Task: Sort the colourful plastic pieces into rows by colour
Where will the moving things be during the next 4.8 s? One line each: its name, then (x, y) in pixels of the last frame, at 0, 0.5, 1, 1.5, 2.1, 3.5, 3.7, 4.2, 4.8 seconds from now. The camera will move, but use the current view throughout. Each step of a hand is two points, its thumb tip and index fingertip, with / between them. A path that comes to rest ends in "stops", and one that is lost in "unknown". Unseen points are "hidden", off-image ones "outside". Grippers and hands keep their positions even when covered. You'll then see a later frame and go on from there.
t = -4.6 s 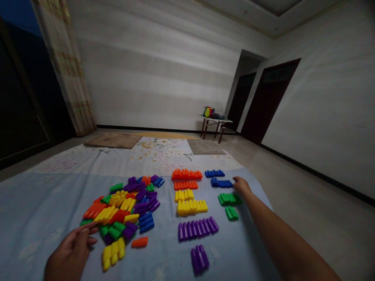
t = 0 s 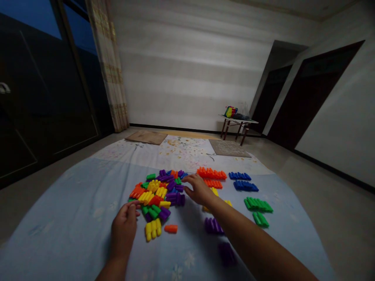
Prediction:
bunch of mixed-colour pieces: (156, 200) (156, 201) (157, 242) (164, 240) (165, 231) (168, 227) stops
yellow three-prong piece: (153, 229) (153, 229) hidden hidden (159, 255) (172, 251) (176, 247) (217, 210) (244, 208)
single orange peg: (171, 229) (171, 229) (171, 268) (166, 280) hidden (172, 276) stops
green two-prong piece: hidden hidden (154, 273) (151, 277) outside (157, 275) stops
left hand: (134, 205)/(138, 203) (136, 205)/(138, 195) (140, 207)/(147, 200) (143, 207)/(149, 206) (142, 207)/(148, 208) (139, 207)/(144, 207) stops
right hand: (185, 187)/(181, 181) (152, 199)/(157, 186) (154, 259)/(153, 228) (165, 276)/(160, 254) (157, 270)/(156, 257) (171, 266)/(166, 244) (175, 262)/(168, 236) (221, 222)/(214, 203) (248, 215)/(241, 199)

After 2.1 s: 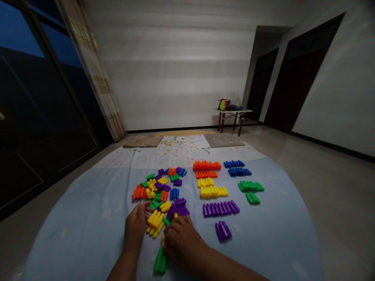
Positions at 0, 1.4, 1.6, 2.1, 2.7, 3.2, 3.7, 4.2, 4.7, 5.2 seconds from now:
yellow three-prong piece: (164, 240) (173, 235) (176, 230) (206, 194) (233, 190) (230, 192) (225, 186) (219, 178) (216, 181) (216, 181)
right hand: (162, 252)/(161, 242) (174, 247)/(168, 230) (177, 242)/(168, 223) (212, 204)/(204, 189) (239, 195)/(231, 183) (234, 198)/(226, 186) (229, 190)/(221, 180) (220, 182)/(214, 174) (220, 184)/(214, 175) (181, 210)/(174, 204)

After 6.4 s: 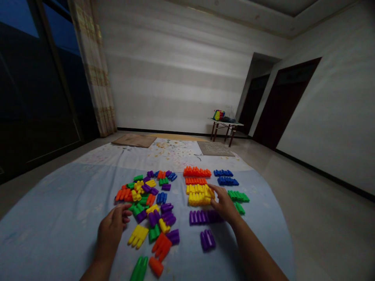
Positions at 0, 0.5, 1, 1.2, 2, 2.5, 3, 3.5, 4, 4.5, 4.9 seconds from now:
orange three-prong piece: (162, 247) (162, 247) (162, 247) (162, 247) (160, 252) (160, 256) (179, 233) (179, 231) (186, 199) (190, 180) (189, 181)
right hand: (214, 201)/(207, 186) (216, 204)/(209, 191) (217, 201)/(211, 192) (204, 207)/(197, 200) (164, 259)/(156, 245) (159, 273)/(159, 252) (177, 236)/(181, 226) (184, 233)/(175, 224) unknown

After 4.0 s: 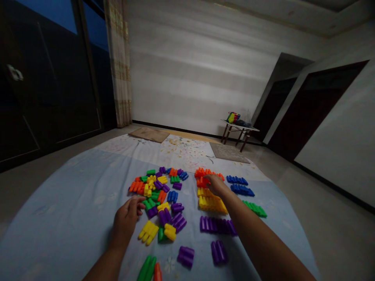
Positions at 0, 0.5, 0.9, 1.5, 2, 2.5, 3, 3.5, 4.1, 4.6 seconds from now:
orange three-prong piece: (197, 201) (202, 182) stops
small yellow piece: (170, 232) (170, 232) (170, 232) (172, 237) (200, 216) (208, 199) (208, 196) hidden hidden hidden
yellow three-prong piece: (148, 232) (148, 232) (148, 232) (148, 232) (148, 232) (148, 232) (148, 232) (148, 232) (146, 236) (185, 213)

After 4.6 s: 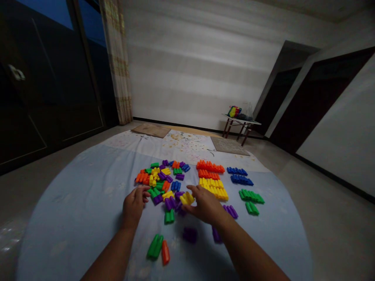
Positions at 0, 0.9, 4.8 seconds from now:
yellow three-prong piece: (187, 199) (208, 190) hidden
purple three-prong piece: (182, 209) (182, 209) (237, 215)
right hand: (184, 207)/(185, 188) (204, 201)/(202, 187) (235, 224)/(233, 212)

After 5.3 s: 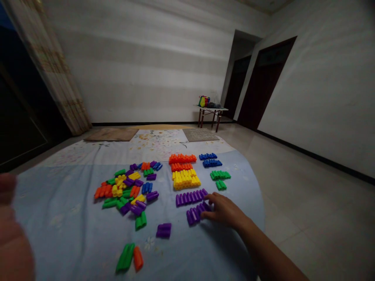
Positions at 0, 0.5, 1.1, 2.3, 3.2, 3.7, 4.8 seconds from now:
bunch of mixed-colour pieces: (138, 207) (138, 207) (138, 207) (138, 207) (138, 207) (138, 207) (139, 197)
purple three-prong piece: (205, 208) (204, 209) (180, 198) stops
purple two-prong piece: (163, 230) (163, 230) (163, 230) (194, 194) (195, 196) (193, 194) hidden
right hand: (204, 216)/(203, 202) (208, 216)/(207, 208) (183, 204)/(185, 196) (190, 202)/(190, 192) (191, 192)/(189, 191) (193, 189)/(191, 188) (193, 188)/(191, 189)

